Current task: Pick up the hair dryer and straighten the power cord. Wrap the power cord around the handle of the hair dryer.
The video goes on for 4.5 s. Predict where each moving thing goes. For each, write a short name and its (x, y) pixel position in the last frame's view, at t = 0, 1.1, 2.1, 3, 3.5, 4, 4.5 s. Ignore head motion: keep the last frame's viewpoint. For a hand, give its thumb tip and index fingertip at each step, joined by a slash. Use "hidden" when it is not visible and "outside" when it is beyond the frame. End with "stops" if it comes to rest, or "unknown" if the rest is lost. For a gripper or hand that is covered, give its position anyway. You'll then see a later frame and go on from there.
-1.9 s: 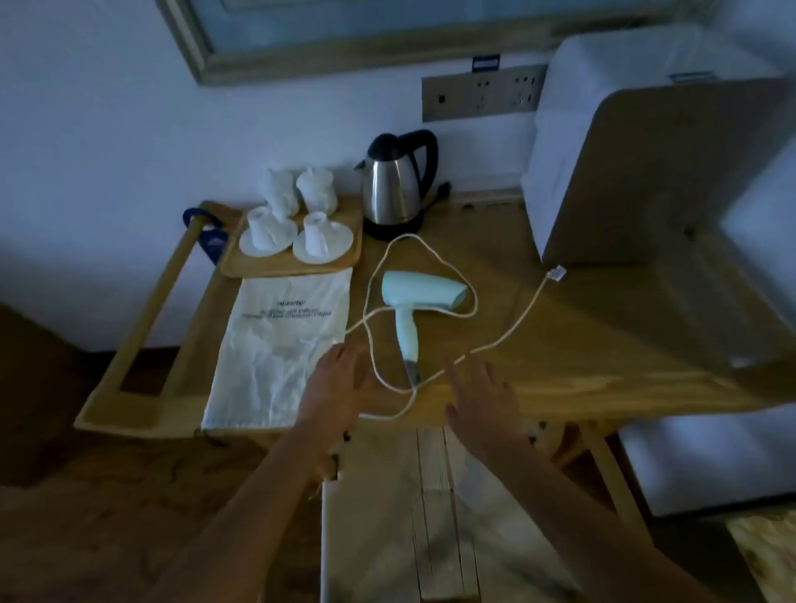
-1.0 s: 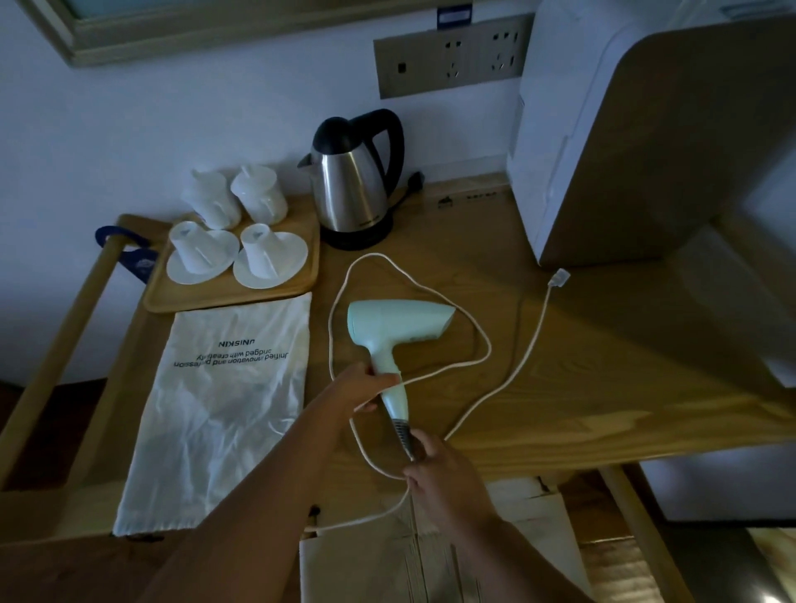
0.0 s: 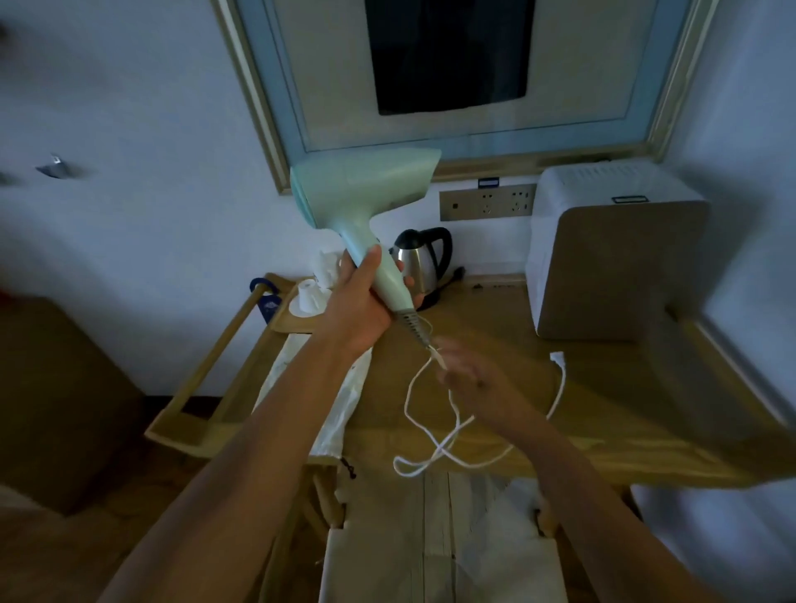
mint green hair dryer with white cord: (357, 196) (293, 245) (396, 384) (352, 365) (354, 338) (322, 331) (329, 298)
left hand: (380, 248)/(381, 244) (260, 282)/(289, 316) (335, 397)/(350, 387) (318, 373)/(325, 389) (310, 355)/(327, 386) (318, 362)/(319, 375) (313, 335)/(317, 348)
right hand: (429, 368)/(428, 346) (411, 398)/(408, 419) (424, 355)/(410, 345) (391, 420)/(391, 383) (328, 439)/(327, 448) (374, 439)/(386, 438) (410, 489)/(411, 429)

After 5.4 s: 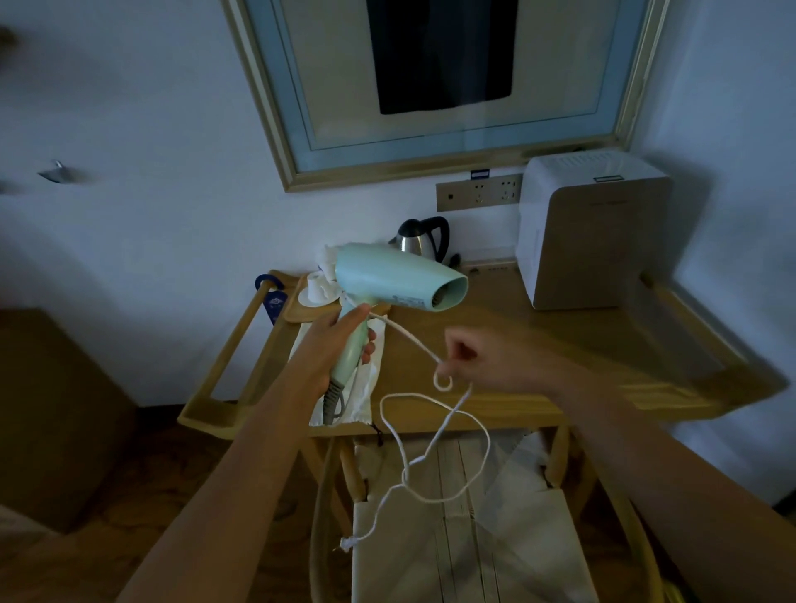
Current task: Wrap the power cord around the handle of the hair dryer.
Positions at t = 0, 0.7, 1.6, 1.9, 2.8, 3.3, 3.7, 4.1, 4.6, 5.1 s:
mint green hair dryer with white cord: (384, 281) (399, 253) (389, 333) (436, 453) (416, 347) (442, 441) (443, 445) (419, 386) (399, 351) (452, 498)
left hand: (368, 306)/(372, 317) (377, 283)/(391, 301) (360, 356)/(369, 384) (397, 456)/(384, 450) (391, 375)/(405, 400) (398, 458)/(392, 452) (408, 460)/(392, 454) (398, 418)/(391, 421) (369, 369)/(379, 400) (403, 510)/(398, 494)
right hand: (434, 366)/(449, 367) (478, 423)/(472, 447) (450, 414)/(457, 431) (433, 355)/(445, 354) (424, 432)/(423, 453) (463, 395)/(474, 408) (402, 382)/(423, 389) (433, 431)/(428, 446) (454, 482)/(456, 505) (405, 377)/(422, 391)

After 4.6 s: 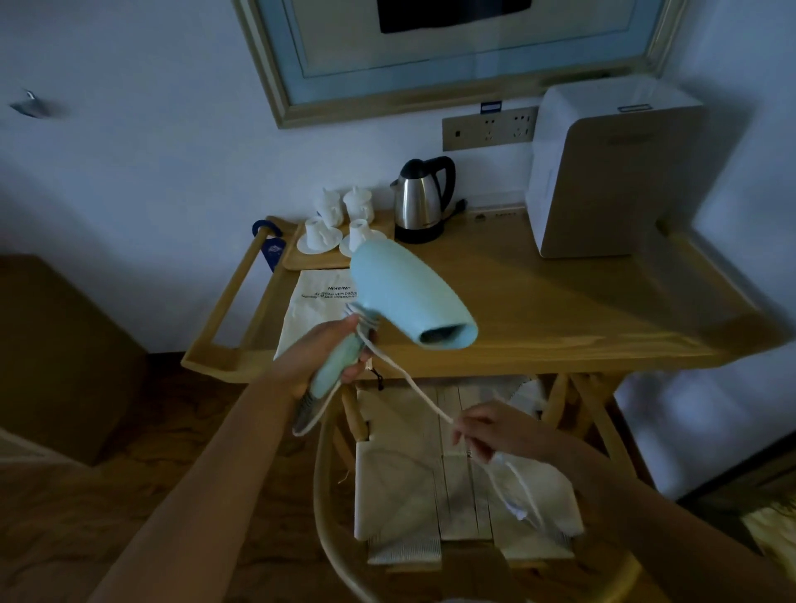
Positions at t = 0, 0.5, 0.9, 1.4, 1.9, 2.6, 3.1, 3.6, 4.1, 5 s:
mint green hair dryer with white cord: (398, 293) (449, 437) (391, 391) (401, 360) (381, 318) (384, 287) (441, 450) (420, 342) (436, 339) (410, 320)
left hand: (366, 311)/(376, 342) (400, 447)/(395, 433) (372, 402)/(360, 406) (382, 363)/(372, 392) (362, 338)/(364, 362) (357, 313)/(373, 339) (403, 458)/(394, 435) (408, 382)/(388, 384) (404, 357)/(414, 386) (399, 349)/(395, 366)
right hand: (451, 423)/(452, 444) (404, 321)/(421, 335) (375, 362)/(399, 375) (461, 402)/(464, 394) (437, 438)/(440, 450) (429, 385)/(440, 415) (413, 369)/(433, 373) (410, 366)/(414, 392) (425, 385)/(423, 388) (489, 342)/(523, 293)

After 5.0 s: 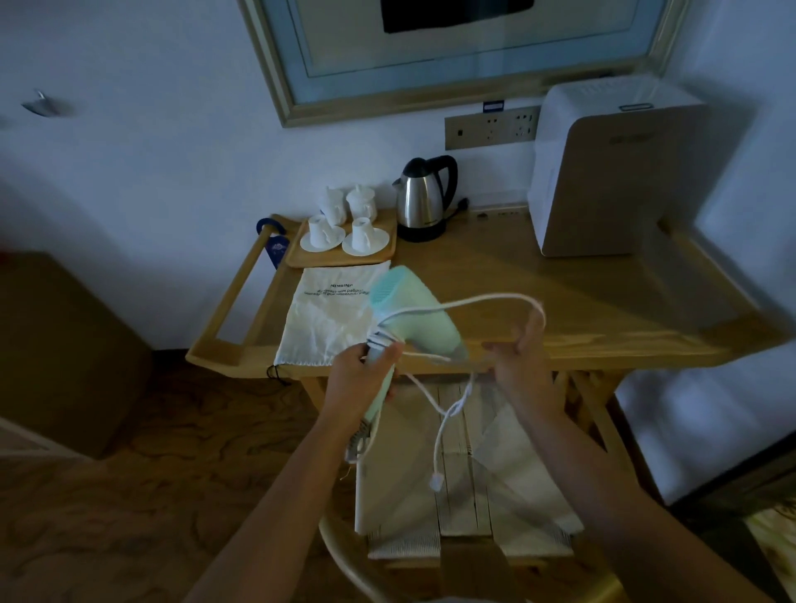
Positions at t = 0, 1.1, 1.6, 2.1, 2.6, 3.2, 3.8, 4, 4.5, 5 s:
mint green hair dryer with white cord: (409, 315) (419, 288) (426, 282) (353, 247) (254, 255) (411, 294) (435, 311) (446, 315) (417, 301) (438, 299)
left hand: (398, 343)/(394, 360) (385, 316)/(400, 336) (393, 308)/(403, 328) (332, 272)/(341, 294) (244, 279)/(267, 303) (398, 336)/(424, 359) (426, 347)/(452, 373) (434, 351)/(457, 379) (415, 338)/(442, 358) (426, 334)/(454, 362)
right hand: (487, 337)/(521, 289) (399, 339)/(388, 328) (397, 325)/(390, 314) (440, 343)/(433, 355) (574, 313)/(570, 315) (500, 309)/(498, 311) (500, 294)/(500, 295) (510, 291)/(511, 285) (476, 322)/(467, 326) (507, 284)/(505, 290)

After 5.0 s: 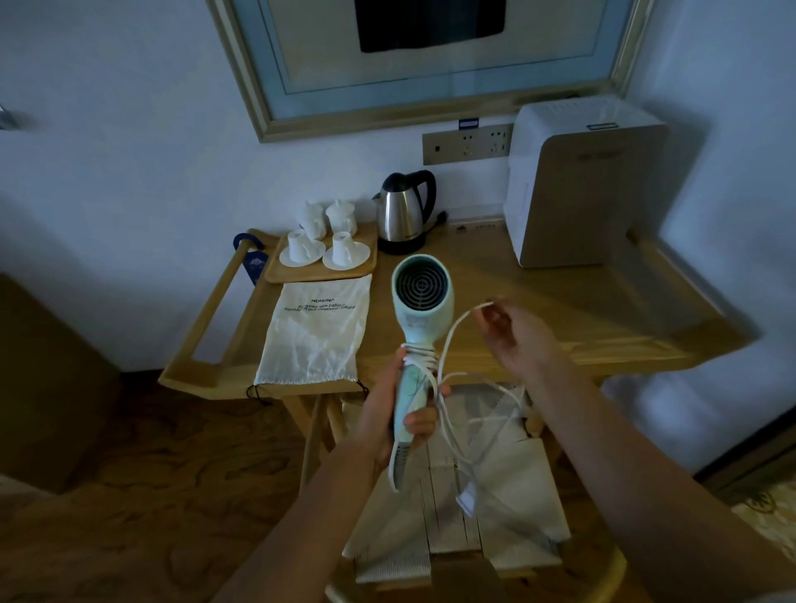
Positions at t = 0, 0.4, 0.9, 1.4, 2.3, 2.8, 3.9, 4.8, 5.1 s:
mint green hair dryer with white cord: (423, 313) (415, 310) (371, 299) (431, 288) (427, 341) (451, 392) (464, 410) (429, 325) (441, 304)
left hand: (412, 349)/(441, 377) (405, 347)/(433, 374) (357, 334)/(389, 356) (398, 313)/(410, 352) (384, 354)/(374, 359) (413, 392)/(394, 384) (394, 411)/(397, 394) (406, 367)/(398, 376) (413, 343)/(422, 367)
right hand: (490, 297)/(489, 303) (443, 428)/(442, 438) (517, 397)/(513, 394) (415, 384)/(405, 362) (456, 359)/(458, 372) (398, 323)/(399, 337) (454, 360)/(455, 373) (433, 364)/(434, 374) (425, 359)/(422, 374)

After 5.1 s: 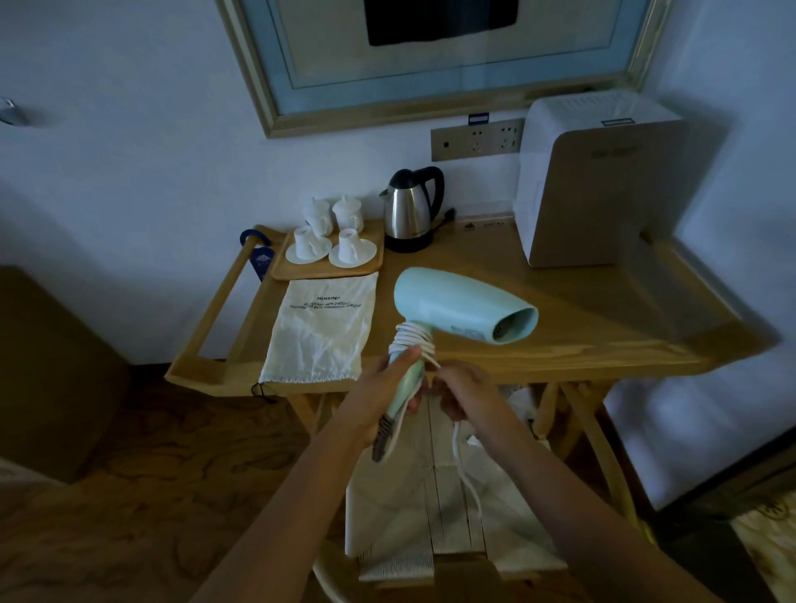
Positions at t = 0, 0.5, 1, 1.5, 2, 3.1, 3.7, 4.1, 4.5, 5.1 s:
mint green hair dryer with white cord: (448, 308) (474, 321) (410, 276) (484, 456) (438, 352) (396, 295) (480, 463) (417, 362) (415, 362) (403, 314)
left hand: (418, 348)/(427, 372) (425, 353)/(426, 378) (366, 317)/(387, 354) (433, 441)/(421, 424) (407, 379)/(394, 398) (349, 338)/(367, 365) (416, 449)/(422, 431) (389, 399)/(380, 418) (375, 390)/(376, 404) (355, 360)/(365, 391)
right hand: (431, 364)/(427, 380) (433, 354)/(437, 359) (460, 404)/(458, 428) (445, 350)/(461, 352) (428, 379)/(432, 403) (462, 396)/(455, 406) (436, 353)/(442, 358) (400, 394)/(404, 406) (429, 404)/(428, 421) (436, 444)/(434, 461)

